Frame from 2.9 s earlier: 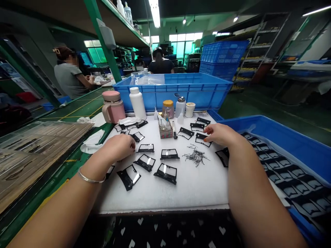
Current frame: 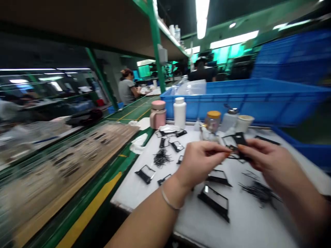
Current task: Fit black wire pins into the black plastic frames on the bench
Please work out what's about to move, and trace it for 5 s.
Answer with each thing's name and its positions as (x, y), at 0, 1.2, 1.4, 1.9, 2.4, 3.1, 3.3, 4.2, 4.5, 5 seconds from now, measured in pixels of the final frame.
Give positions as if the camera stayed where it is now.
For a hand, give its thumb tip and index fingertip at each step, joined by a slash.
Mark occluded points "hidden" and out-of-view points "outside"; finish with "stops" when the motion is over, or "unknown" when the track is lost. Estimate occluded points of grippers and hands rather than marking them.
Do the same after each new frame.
black plastic frame with clear window: (235, 146) (228, 151) (227, 151) (227, 151) (226, 150) (223, 150) (223, 152) (223, 152) (220, 152) (224, 151)
left hand: (233, 156)/(236, 154) (226, 150)/(230, 149) (225, 151)/(231, 151) (226, 151)/(231, 153) (227, 150)/(232, 153) (225, 148)/(221, 137) (230, 148)/(222, 144) (226, 150)/(224, 146) (225, 150)/(222, 146) (201, 131)/(197, 126)
right hand: (241, 147)/(241, 148) (225, 157)/(217, 151) (224, 157)/(216, 149) (226, 159)/(216, 149) (230, 154)/(217, 147) (238, 148)/(221, 152) (237, 148)/(220, 152) (234, 152)/(225, 152) (233, 153)/(223, 151) (233, 154)/(230, 149)

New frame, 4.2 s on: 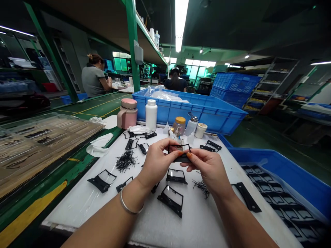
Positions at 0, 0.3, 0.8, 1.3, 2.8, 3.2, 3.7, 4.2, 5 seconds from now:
left hand: (182, 151)/(181, 148) (181, 151)/(180, 147) (164, 134)/(161, 128) (136, 157)/(136, 154) (167, 151)/(173, 146) (173, 158)/(173, 158) (174, 156)/(174, 156) (173, 155)/(173, 157) (176, 159)/(175, 159)
right hand: (187, 153)/(181, 153) (186, 154)/(180, 152) (187, 155)/(186, 150) (181, 157)/(178, 155) (185, 152)/(181, 152) (185, 153)/(181, 153) (184, 152)/(182, 155) (183, 154)/(180, 155) (181, 153)/(181, 157)

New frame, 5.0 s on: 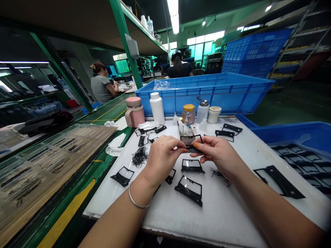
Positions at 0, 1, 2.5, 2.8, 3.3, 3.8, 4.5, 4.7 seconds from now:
left hand: (187, 149)/(186, 149) (183, 147)/(183, 150) (182, 144)/(181, 147) (182, 145)/(180, 147) (183, 144)/(179, 146) (184, 141)/(183, 143) (187, 145)/(185, 146) (187, 144)/(185, 147)
right hand: (192, 142)/(192, 146) (189, 148)/(190, 149) (191, 148)/(191, 147) (191, 149)/(192, 148) (192, 145)/(189, 144) stops

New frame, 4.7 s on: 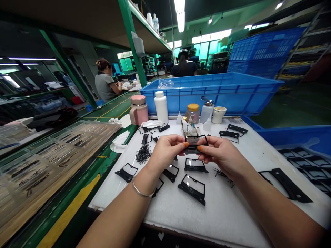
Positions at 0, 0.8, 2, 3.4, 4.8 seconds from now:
black plastic frame with clear window: (196, 145) (196, 145) (219, 155) (208, 155) (208, 155)
black plastic frame with clear window: hidden hidden (214, 141) (239, 125) (219, 129)
left hand: (192, 143)/(189, 146) (193, 144)/(190, 146) (184, 138)/(182, 134) (187, 143)/(185, 139) (215, 158)/(222, 161)
right hand: (195, 145)/(197, 146) (196, 146)/(198, 146) (221, 152)/(224, 154) (240, 128)/(242, 128) (223, 132)/(223, 130)

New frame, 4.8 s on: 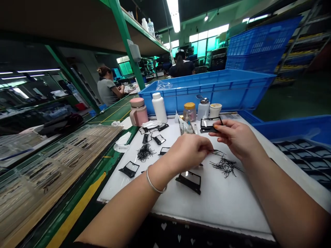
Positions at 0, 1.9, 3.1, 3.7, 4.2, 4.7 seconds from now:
black plastic frame with clear window: (211, 125) (195, 138) (188, 140) stops
left hand: (207, 150)/(213, 153) (176, 135)/(179, 136) (189, 142)/(191, 141) (186, 138)/(190, 139) (191, 138)/(194, 137) (190, 138)/(193, 137)
right hand: (213, 127)/(214, 125) (194, 140)/(196, 136) (191, 137)/(186, 141) (190, 137)/(184, 142) (191, 137)/(186, 142) (191, 140)/(183, 140)

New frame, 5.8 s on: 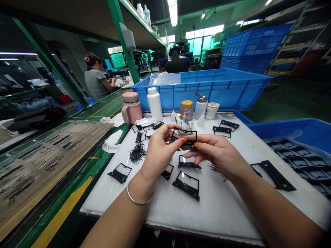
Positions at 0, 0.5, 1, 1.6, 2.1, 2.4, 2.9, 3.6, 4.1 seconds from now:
black plastic frame with clear window: (184, 139) (184, 140) (203, 132) (206, 129) (205, 130) (203, 131) (196, 136) (189, 141) (189, 140)
left hand: (187, 139)/(182, 129) (187, 139)/(182, 129) (182, 134)/(174, 120) (141, 152)/(146, 152) (146, 154)/(150, 154) (144, 150)/(148, 150) (159, 141)/(163, 140) (181, 144)/(186, 138) (184, 142)/(183, 144)
right hand: (192, 143)/(183, 139) (191, 144)/(183, 141) (210, 135)/(206, 131) (214, 131)/(209, 127) (212, 132)/(208, 127) (210, 133)/(206, 129) (202, 136)/(198, 132) (192, 141)/(190, 142) (192, 140)/(192, 142)

